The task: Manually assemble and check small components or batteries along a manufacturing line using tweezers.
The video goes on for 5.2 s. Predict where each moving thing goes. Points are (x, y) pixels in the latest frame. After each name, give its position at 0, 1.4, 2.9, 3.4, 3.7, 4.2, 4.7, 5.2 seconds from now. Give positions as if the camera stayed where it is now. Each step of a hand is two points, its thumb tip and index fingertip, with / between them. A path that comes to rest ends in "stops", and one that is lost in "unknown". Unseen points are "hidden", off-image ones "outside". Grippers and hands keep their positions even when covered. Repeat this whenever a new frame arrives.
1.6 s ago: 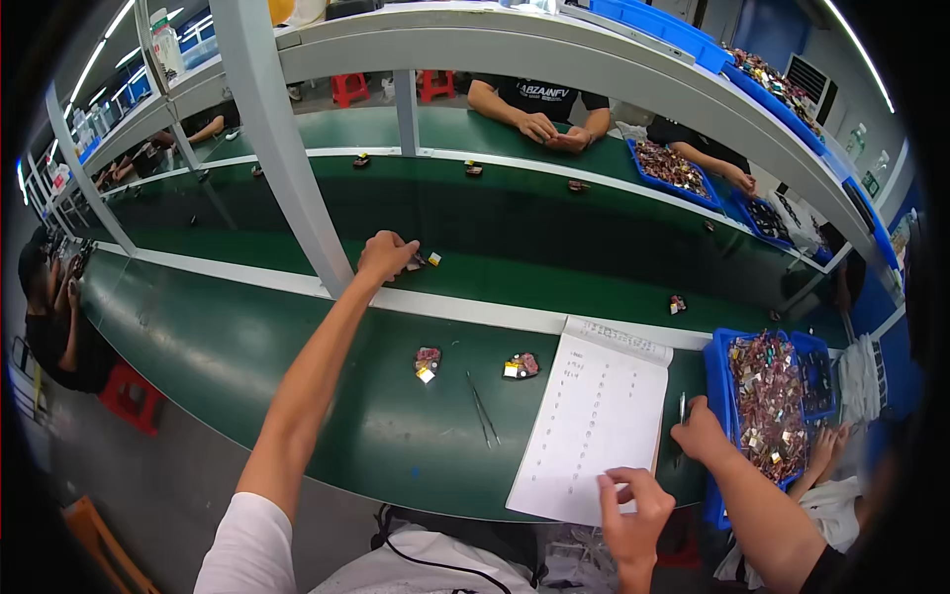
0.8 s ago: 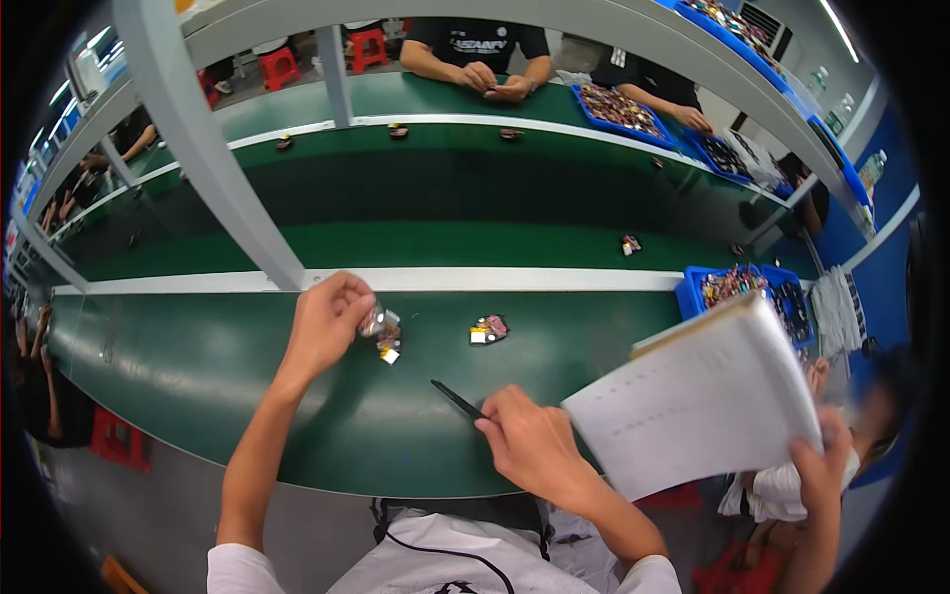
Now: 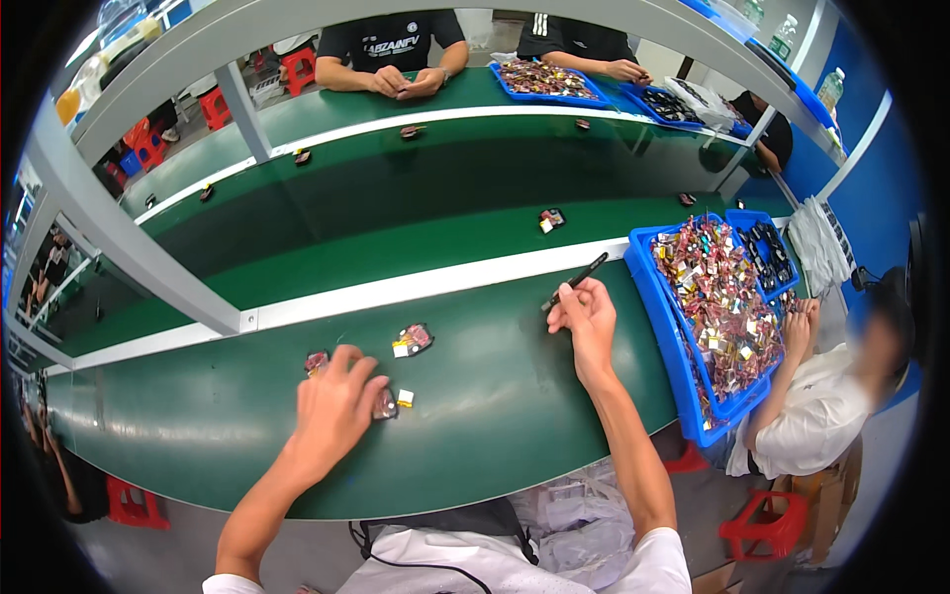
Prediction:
black tweezers: (576, 281) (547, 329) (473, 338) (477, 336) (453, 336) (447, 341) stops
black watch case with circuit and battery: (551, 220) (401, 333) (390, 365) (373, 371) (376, 365) stops
left hand: (380, 377)/(374, 370) (411, 308)/(401, 313) (416, 360)/(421, 360) (397, 365)/(406, 367) (390, 361)/(396, 360) (386, 361)/(390, 358) (392, 363)/(392, 357) (395, 364)/(397, 355)
right hand: (563, 286)/(568, 286) (538, 301)/(528, 321) (443, 352)/(448, 338) (464, 302)/(451, 335) (481, 293)/(447, 340) (432, 353)/(427, 340) (430, 362)/(432, 352) (432, 361)/(432, 351)

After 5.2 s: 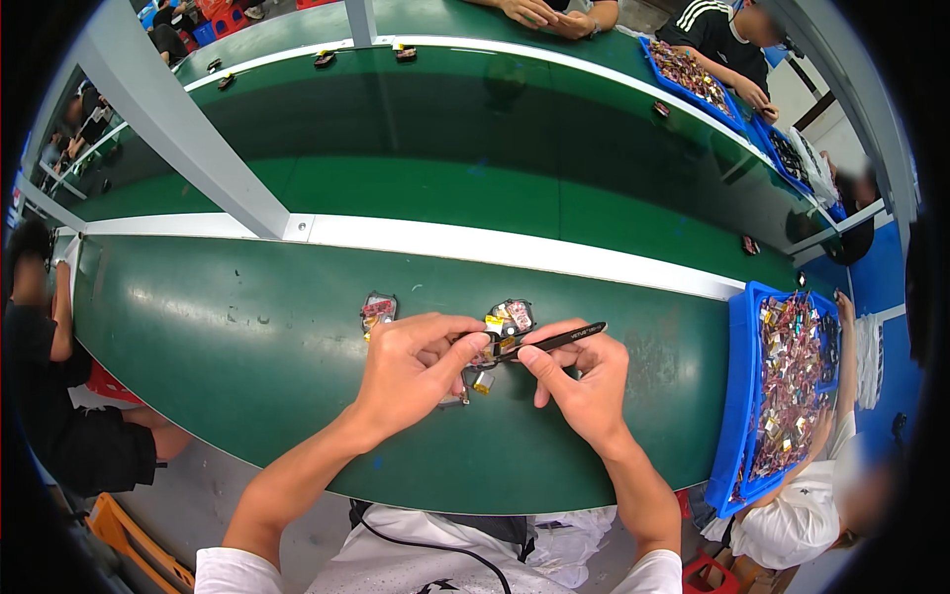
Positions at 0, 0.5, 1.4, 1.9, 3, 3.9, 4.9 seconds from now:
black tweezers: (552, 342) (551, 342) (557, 342) (564, 368) (549, 373) (544, 384) (541, 406)
right hand: (525, 352)/(527, 338) (527, 349)/(528, 338) (531, 351)/(531, 338) (528, 368)/(538, 358) (518, 374)/(527, 364) (512, 379)/(520, 373) (511, 385)/(511, 390)

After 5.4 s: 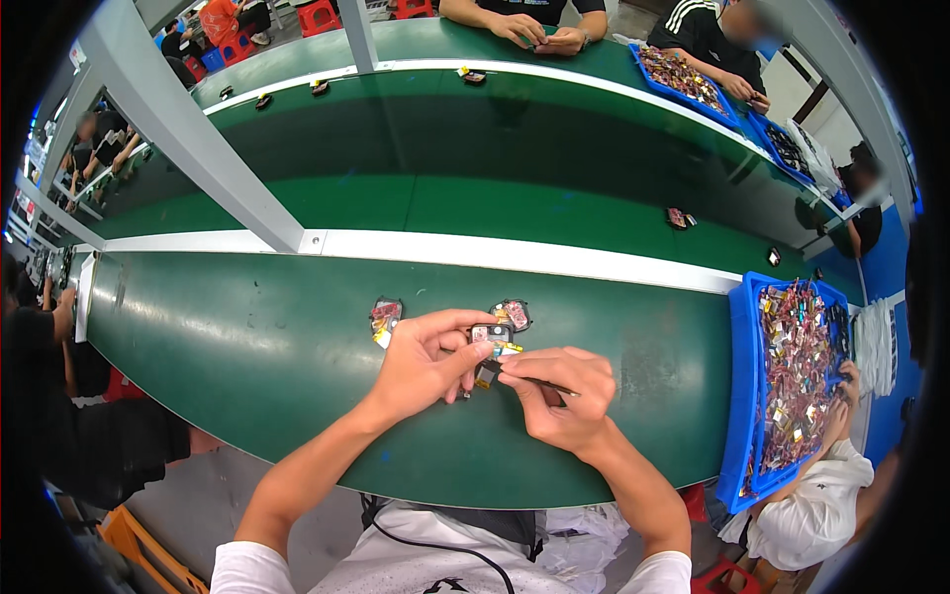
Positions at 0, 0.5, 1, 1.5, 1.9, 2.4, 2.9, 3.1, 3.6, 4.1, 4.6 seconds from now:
black tweezers: (540, 383) (529, 395) (528, 399) (553, 366) (529, 352) (520, 356) (537, 350) (544, 340) (546, 338) (559, 340) (542, 343)
black watch case with circuit and battery: (491, 342) (490, 349) (486, 349) (477, 271) (422, 174) (396, 179) stops
black watch case with circuit and battery: (678, 218) (678, 218) (678, 218) (678, 218) (678, 218) (661, 209) (644, 242) (525, 308) (447, 330) (456, 331) (462, 337)
left hand: (487, 347)/(496, 322) (481, 349)/(491, 328) (479, 348)/(487, 331) (472, 270)/(474, 260) (430, 156)/(410, 142) (616, 199)/(595, 194) (565, 207)/(551, 216) (476, 261)/(478, 256) (461, 312)/(470, 301) (465, 332)/(478, 315) (463, 336)/(476, 320)
right hand: (510, 372)/(514, 371) (505, 381)/(502, 379) (506, 386)/(499, 383) (522, 353)/(533, 347) (510, 342)/(522, 337) (504, 346)/(514, 341) (509, 345)/(521, 338) (511, 344)/(522, 329) (526, 346)/(528, 334) (541, 343)/(546, 331) (524, 344)/(531, 337)

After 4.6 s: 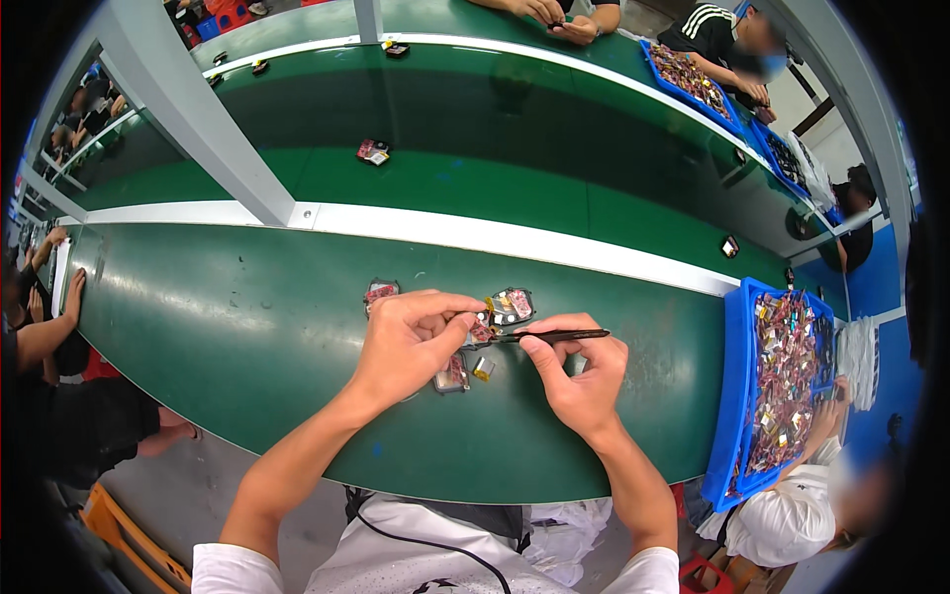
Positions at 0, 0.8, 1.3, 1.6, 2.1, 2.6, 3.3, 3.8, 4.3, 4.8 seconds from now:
black tweezers: (546, 336) (565, 327) (562, 347) (553, 354) (552, 362) (541, 371) (547, 347) (541, 355) (532, 378) (534, 383)
black watch case with circuit and battery: (478, 330) (489, 329) (494, 334) (496, 336) (496, 339) (487, 342) (489, 335) (488, 331) (485, 334) (484, 339)
left hand: (463, 324)/(477, 308) (479, 322)/(493, 301) (482, 324)/(502, 309) (481, 324)/(502, 309) (481, 327)/(501, 313) (484, 325)/(489, 327) (487, 335)/(498, 322) (484, 328)/(495, 314) (485, 331)/(491, 317) (485, 335)/(488, 317)
right hand: (528, 336)/(536, 328) (536, 335)/(539, 324) (529, 348)/(537, 338) (522, 353)/(530, 346) (519, 359)/(524, 356) (510, 364)/(510, 364) (519, 348)/(524, 343) (513, 355)/(521, 345) (507, 363)/(507, 365) (509, 369)/(505, 368)

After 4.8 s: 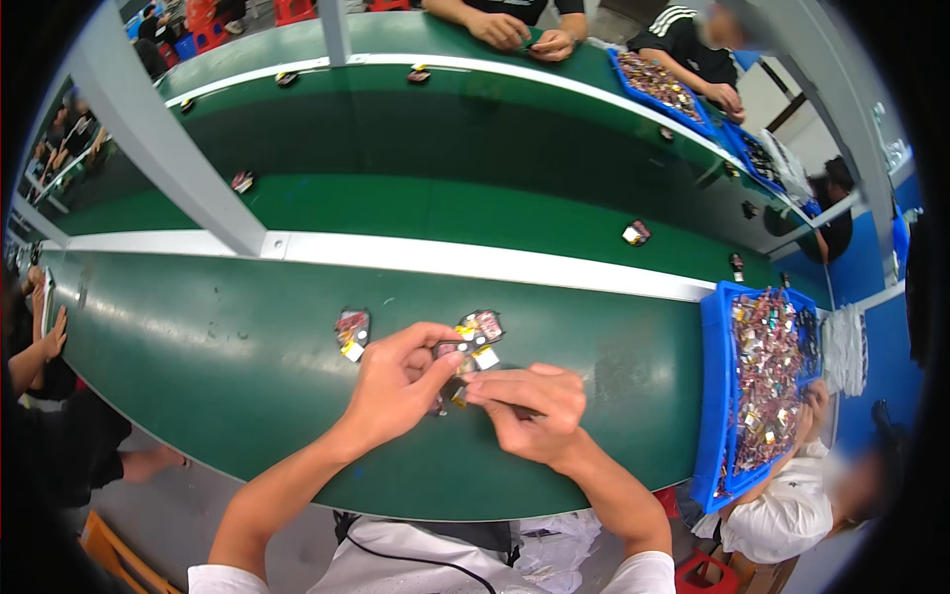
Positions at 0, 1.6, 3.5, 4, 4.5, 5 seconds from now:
black tweezers: (505, 402) (543, 307) (596, 371) (604, 378) (602, 376) (584, 391)
black watch case with circuit and battery: (454, 361) (414, 190) (290, 187) stops
left hand: (454, 357)/(457, 339) (417, 184)/(414, 182) unknown
right hand: (479, 390)/(474, 389) (543, 311)/(535, 324) (588, 364)/(604, 384) (592, 367)/(606, 388) (595, 370)/(618, 393) (550, 407)/(578, 416)

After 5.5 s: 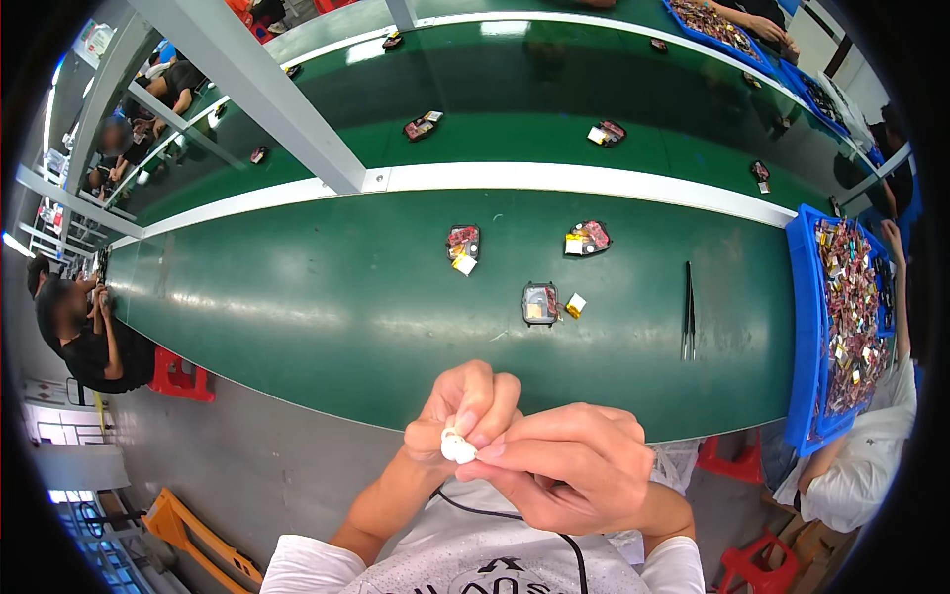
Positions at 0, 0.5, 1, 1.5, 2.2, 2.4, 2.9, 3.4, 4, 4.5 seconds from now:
small white earbud: (457, 445) (476, 450) (484, 441) (545, 424) (578, 460) (564, 475) (534, 457) (557, 440) (548, 421) (551, 418)
left hand: (455, 435)/(452, 423) (470, 437)/(473, 430) (492, 429)/(483, 424) (526, 411)/(529, 408) (436, 451)/(434, 446) (433, 458)/(432, 452) (445, 467)/(436, 465) (468, 499)/(468, 491) (464, 498)/(464, 491) (458, 476)/(452, 474)
right hand: (466, 458)/(492, 447) (484, 458)/(507, 452) (499, 450)/(510, 436) (529, 432)/(545, 407) (572, 469)/(571, 451) (557, 483)/(557, 467) (531, 460)/(530, 451) (555, 442)/(553, 435) (549, 425)/(548, 415) (552, 422)/(550, 414)

